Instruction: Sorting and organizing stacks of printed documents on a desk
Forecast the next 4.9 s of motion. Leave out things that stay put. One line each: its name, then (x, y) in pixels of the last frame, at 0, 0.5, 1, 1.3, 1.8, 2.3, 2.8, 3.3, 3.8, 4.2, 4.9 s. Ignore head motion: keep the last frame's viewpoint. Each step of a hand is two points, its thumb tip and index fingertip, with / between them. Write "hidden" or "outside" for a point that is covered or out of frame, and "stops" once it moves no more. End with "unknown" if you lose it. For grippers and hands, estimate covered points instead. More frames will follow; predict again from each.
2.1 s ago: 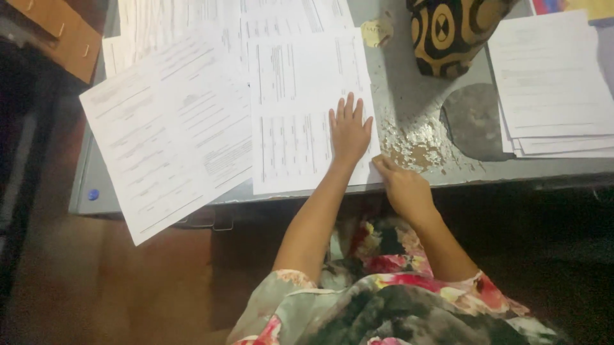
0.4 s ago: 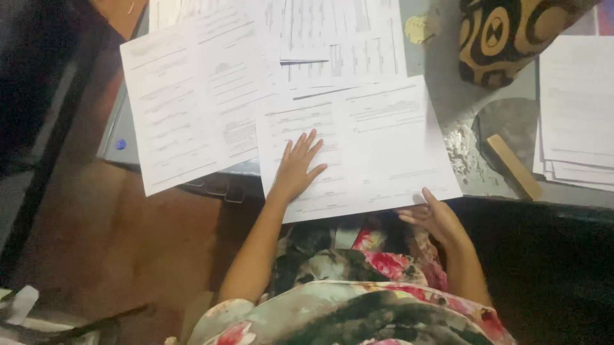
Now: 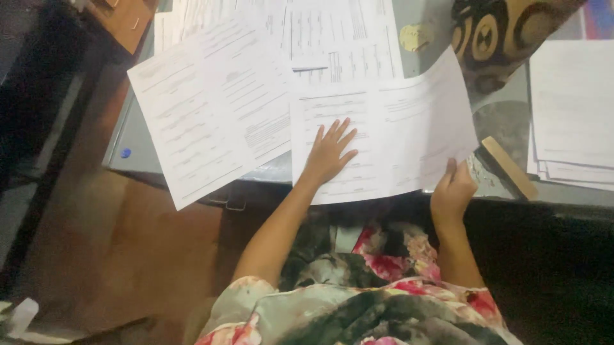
printed paper sheet: (379, 134) (361, 130) (353, 131) (352, 127) (354, 127) (350, 113) (348, 108) (351, 108) (351, 110) (352, 118) (353, 107)
wooden block: (509, 168) (509, 168) (509, 168) (509, 168) (509, 168) (509, 168) (509, 168) (503, 150) (383, 150) (409, 73) (386, 160)
left hand: (357, 152)/(356, 130) (291, 188)/(292, 196) (310, 192)/(308, 191) (309, 190)/(311, 189) (312, 184)/(312, 187) (298, 152)/(293, 154) (351, 172)/(352, 160) (375, 190)/(379, 172) (377, 192)/(366, 182) (372, 189)/(366, 180) (369, 180)/(366, 165)
right hand: (450, 162)/(448, 168) (364, 174)/(353, 160) (335, 191)/(324, 178) (330, 192)/(322, 176) (334, 195)/(335, 173) (392, 176)/(374, 162) (384, 184)/(370, 162) (497, 156)/(495, 147) (393, 155)/(383, 156) (409, 86)/(407, 76) (393, 174)/(390, 168)

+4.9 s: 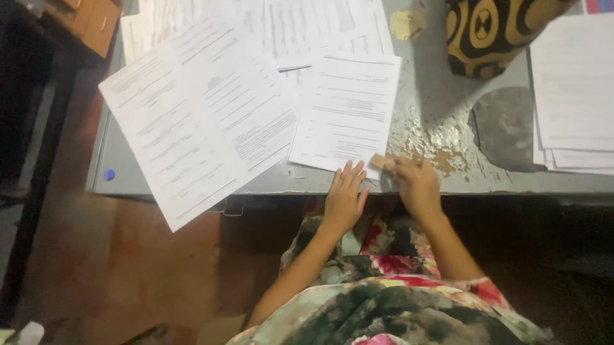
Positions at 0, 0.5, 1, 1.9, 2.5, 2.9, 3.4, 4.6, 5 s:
printed paper sheet: (346, 113) (359, 127) (362, 140) (340, 129) (351, 131) (384, 126) (398, 130) (372, 144) (370, 165)
wooden block: (386, 164) (401, 193) (351, 187) (294, 118) (293, 137) (316, 132) (453, 104) (454, 152) (494, 147)
left hand: (370, 189)/(365, 173) (354, 180)/(354, 158) (362, 216)/(357, 192) (366, 206)/(362, 188) (364, 208)/(360, 193) (360, 212)/(358, 198) (369, 208)/(364, 187) (322, 197)/(323, 188) (298, 197)/(300, 198)
right hand: (394, 177)/(391, 172) (406, 209)/(401, 188) (362, 198)/(347, 180) (314, 126)/(301, 113) (315, 145)/(301, 133) (325, 145)/(319, 130) (438, 119)/(440, 104) (437, 165)/(442, 154) (490, 153)/(484, 142)

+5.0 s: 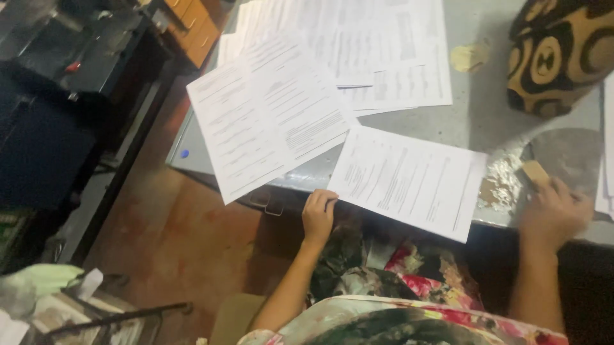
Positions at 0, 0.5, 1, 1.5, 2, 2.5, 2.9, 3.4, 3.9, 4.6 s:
printed paper sheet: (408, 180) (422, 191) (410, 212) outside outside stops
wooden block: (539, 178) (581, 188) stops
printed paper sheet: (269, 117) (269, 117) (269, 117) (269, 117) (269, 117) (270, 116) (279, 121) (350, 171) (417, 185) (413, 183)
left hand: (334, 199)/(336, 199) (340, 216)/(355, 204) (332, 209)/(337, 205) (303, 188)/(305, 177) (260, 202)/(262, 175) (294, 197)/(276, 172) (288, 187)/(288, 187) (368, 252)/(373, 246) (360, 264)/(365, 262) (315, 209)/(320, 212)
right hand: (542, 192)/(537, 179) (532, 223)/(467, 224) (466, 245)/(464, 233) outside outside (553, 209)/(560, 201) (530, 198)/(540, 189) (454, 205)/(456, 191) (431, 220)/(460, 192) (436, 227)/(452, 201)

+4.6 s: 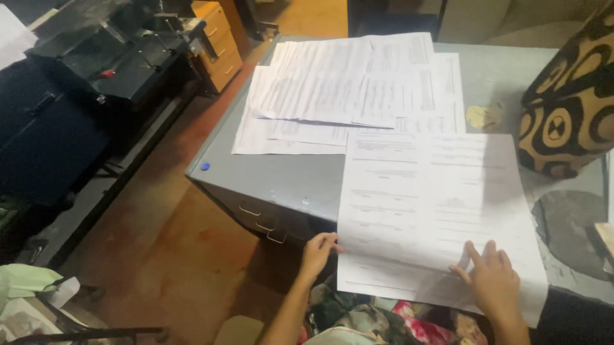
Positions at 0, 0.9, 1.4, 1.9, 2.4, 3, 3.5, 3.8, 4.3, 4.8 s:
printed paper sheet: (434, 220) (438, 193) (420, 165) (414, 153) (418, 146) (417, 157) (422, 155) (416, 154) (413, 153) (414, 147)
left hand: (333, 234)/(337, 238) (372, 209)/(370, 190) (341, 159)/(331, 147) (410, 206)/(406, 183) (410, 206)/(407, 183) (414, 207)/(408, 185) (412, 202)/(410, 182) (409, 203)/(406, 181) stops
right hand: (453, 268)/(469, 243) (438, 261)/(461, 244) (441, 202)/(461, 188) (429, 131)/(436, 108) (427, 124)/(432, 108) (425, 123)/(433, 112) (434, 121)/(430, 116) (417, 122)/(426, 109) (422, 125)/(419, 117) (435, 98)/(432, 104)

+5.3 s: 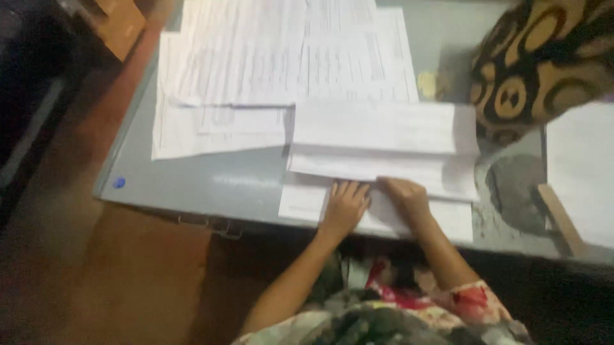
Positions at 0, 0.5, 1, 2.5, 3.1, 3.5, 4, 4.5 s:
left hand: (370, 203)/(368, 187) (378, 260)/(374, 233) stops
right hand: (383, 186)/(378, 181) (387, 202)/(382, 194) (379, 228)/(371, 220) (384, 230)/(379, 225) stops

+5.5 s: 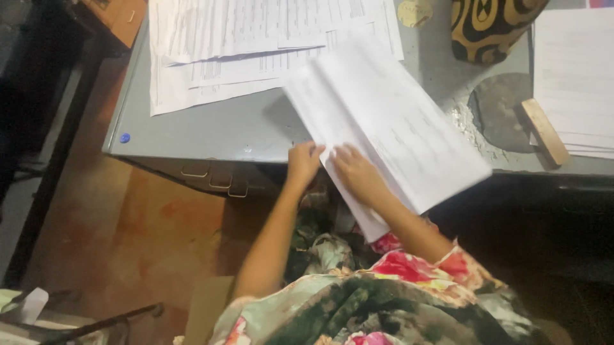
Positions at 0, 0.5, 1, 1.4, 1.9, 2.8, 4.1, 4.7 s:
printed paper sheet: (384, 139) (376, 128) (376, 120) (375, 120) (374, 120) (378, 120) (379, 122) (367, 111)
left hand: (324, 146)/(320, 150) (320, 115)/(314, 112) (320, 121)/(314, 114) (321, 122)/(314, 113) (320, 122)/(313, 113) (319, 123)/(314, 114) (318, 118)/(310, 117) (308, 100)/(299, 98)
right hand: (334, 166)/(330, 156) (343, 151)/(340, 126) (339, 150)/(339, 124) (337, 151)/(338, 124) (338, 152)/(338, 123) (340, 152)/(336, 123) (344, 143)/(366, 116) (385, 125)/(411, 101)

